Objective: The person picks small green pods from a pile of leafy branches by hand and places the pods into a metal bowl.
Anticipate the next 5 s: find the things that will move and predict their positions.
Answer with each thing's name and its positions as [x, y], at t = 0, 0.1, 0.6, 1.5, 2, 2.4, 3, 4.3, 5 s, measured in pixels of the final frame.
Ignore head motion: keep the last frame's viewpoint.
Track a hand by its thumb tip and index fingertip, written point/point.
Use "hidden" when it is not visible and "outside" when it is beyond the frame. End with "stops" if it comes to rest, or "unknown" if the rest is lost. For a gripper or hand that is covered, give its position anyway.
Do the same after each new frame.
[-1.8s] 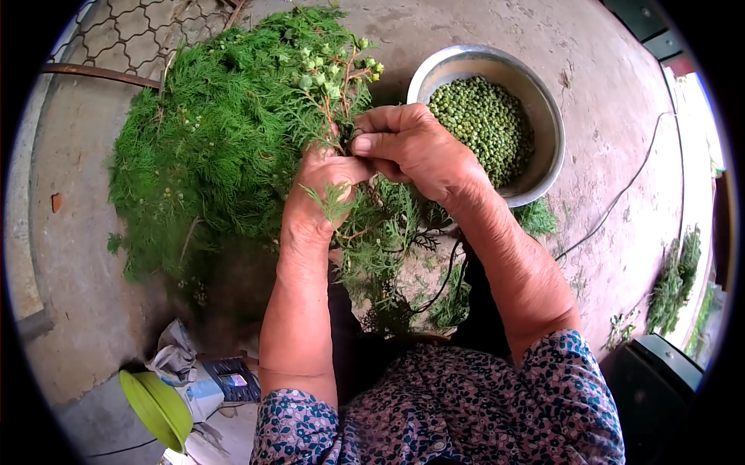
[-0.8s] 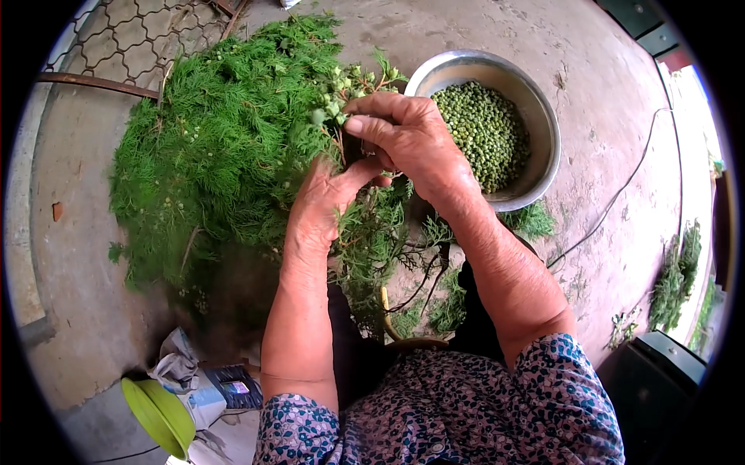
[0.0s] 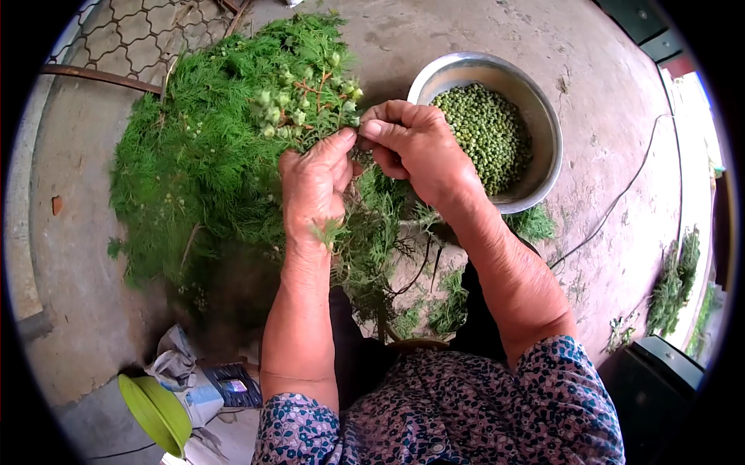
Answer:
left hand: [348, 130]/[345, 151] [344, 126]/[344, 153] [346, 127]/[348, 139] [350, 130]/[353, 139] [354, 134]/[343, 163] [353, 128]/[355, 145] [340, 122]/[357, 123] [357, 138]/[353, 153] [351, 125]/[342, 128]
right hand: [367, 125]/[364, 128] [375, 116]/[366, 124] [365, 124]/[364, 122] [372, 118]/[366, 111] [371, 116]/[356, 124] [467, 70]/[457, 64] [449, 70]/[440, 62] [381, 107]/[379, 102] [371, 112]/[372, 113]

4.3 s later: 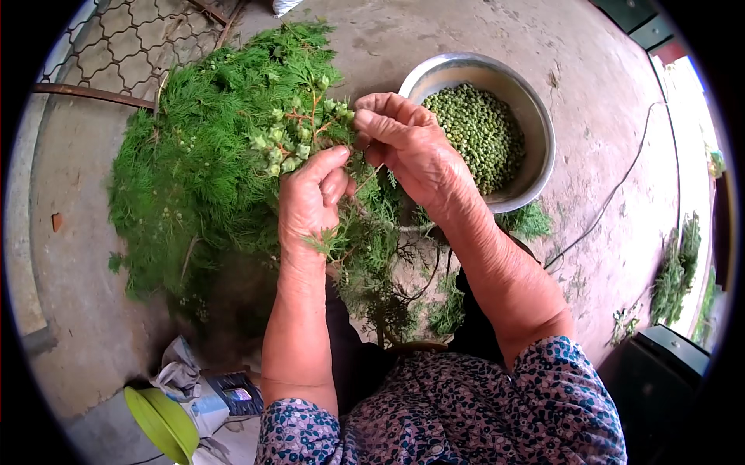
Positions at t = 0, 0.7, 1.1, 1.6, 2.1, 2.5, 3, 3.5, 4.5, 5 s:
left hand: [340, 149]/[337, 163] [333, 136]/[325, 140] [325, 133]/[324, 143] [339, 134]/[341, 143] [343, 136]/[341, 140] [330, 129]/[334, 136] [324, 137]/[317, 152] [315, 132]/[313, 149] [324, 141]/[325, 143] [338, 136]/[335, 137]
right hand: [361, 117]/[360, 112] [352, 122]/[354, 122] [356, 115]/[358, 131] [376, 114]/[378, 135] [381, 119]/[383, 139] [385, 108]/[373, 115] [357, 126]/[353, 139] [381, 116]/[376, 113] [477, 81]/[487, 58] [359, 127]/[365, 109]

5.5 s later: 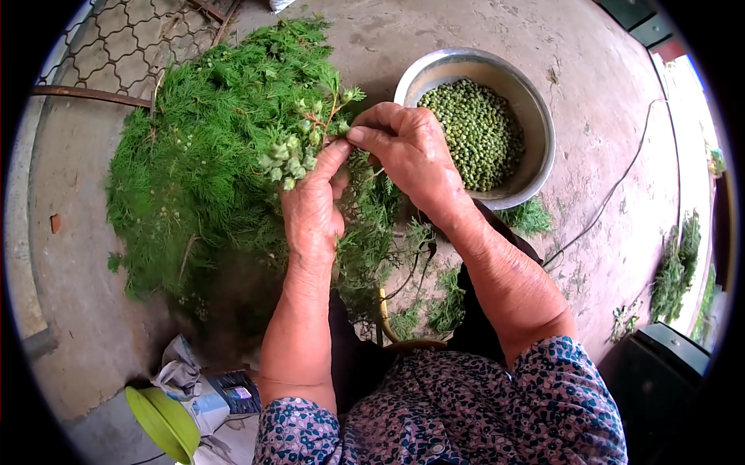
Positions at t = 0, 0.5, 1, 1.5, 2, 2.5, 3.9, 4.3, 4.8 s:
left hand: [343, 140]/[330, 134] [346, 143]/[340, 138] [334, 146]/[332, 140] [333, 149]/[332, 141] [360, 156]/[350, 141] [352, 144]/[335, 131] [337, 152]/[320, 134] [344, 151]/[321, 128] [345, 161]/[327, 140]
right hand: [355, 135]/[358, 131] [360, 124]/[356, 125] [375, 102]/[362, 109] [377, 110]/[373, 124] [364, 119]/[362, 118] [377, 112]/[385, 126] [439, 74]/[436, 74] [363, 117]/[366, 101] [391, 97]/[389, 92]

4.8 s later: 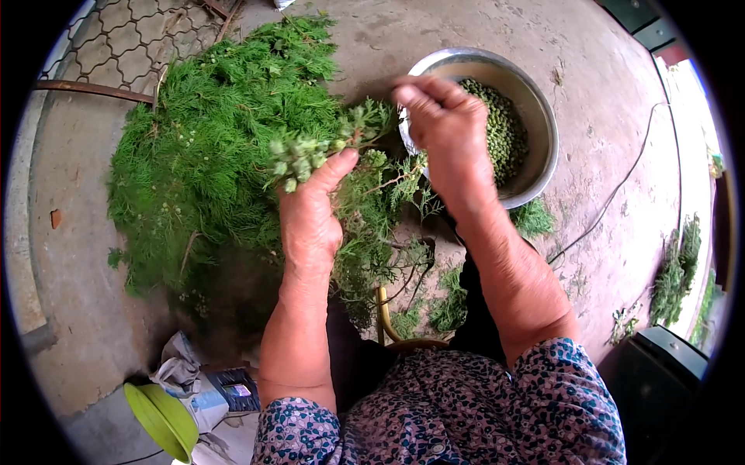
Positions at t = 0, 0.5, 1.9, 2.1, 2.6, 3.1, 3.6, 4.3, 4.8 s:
left hand: [350, 158]/[332, 137] [353, 164]/[340, 141] [353, 162]/[342, 136] [353, 160]/[340, 137] [352, 160]/[341, 134] [348, 156]/[340, 134] [342, 146]/[332, 132] [344, 145]/[337, 128] [333, 152]/[328, 136]
right hand: [398, 94]/[396, 89] [397, 88]/[386, 89] [361, 122]/[350, 120] [366, 119]/[354, 117] [361, 135]/[344, 121] [370, 110]/[361, 107] [417, 81]/[407, 73] [371, 125]/[361, 130] [431, 68]/[426, 74]

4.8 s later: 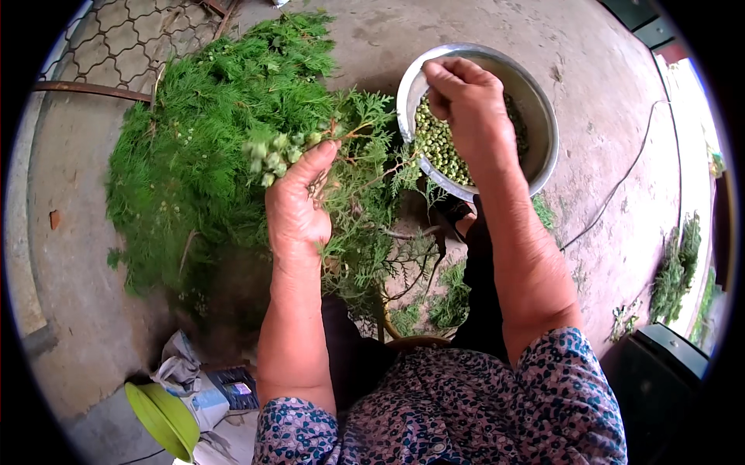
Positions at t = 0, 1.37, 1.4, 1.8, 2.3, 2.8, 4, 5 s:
leafy cypress branch with green pods: [347, 192] [360, 190] [360, 189] [351, 187] [362, 189] [364, 188] [367, 195] [366, 176]
left hand: [331, 150]/[326, 134] [351, 150]/[340, 139] [350, 150]/[340, 140] [330, 138]/[330, 138] [343, 147]/[346, 142] [350, 138]/[352, 139] [357, 154]/[348, 129] [347, 134]/[337, 122]
right hand: [429, 65]/[425, 71] [409, 72]/[398, 80] [408, 72]/[396, 79] [447, 66]/[433, 64] [391, 101]/[376, 91] [377, 120]/[366, 105] [368, 97]/[365, 101] [397, 78]/[396, 84]

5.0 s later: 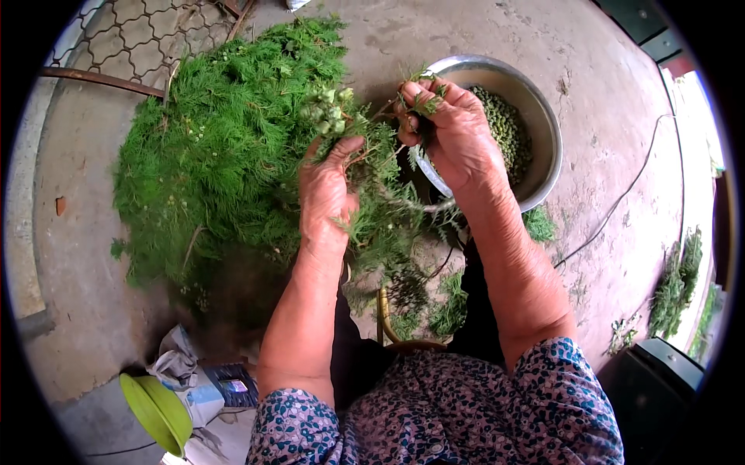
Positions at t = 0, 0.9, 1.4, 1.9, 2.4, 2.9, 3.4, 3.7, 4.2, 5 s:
leafy cypress branch with green pods: [375, 180] [362, 184] [369, 191] stops
left hand: [358, 139]/[349, 126] [336, 127]/[325, 131] [355, 138]/[329, 132] [356, 136]/[348, 128] [362, 139]/[356, 129] [365, 141]/[359, 131] [358, 140]/[353, 139] [369, 148]/[366, 152] [355, 141]/[323, 149] [362, 143]/[355, 134]
right hand: [409, 87]/[408, 92] [378, 144]/[377, 143] [367, 131]/[367, 131] [378, 131]/[373, 111] [381, 126]/[374, 114] [371, 132]/[370, 129] [398, 98]/[390, 100] [376, 131]/[373, 119] [374, 140]/[374, 122] [373, 127]/[374, 130]

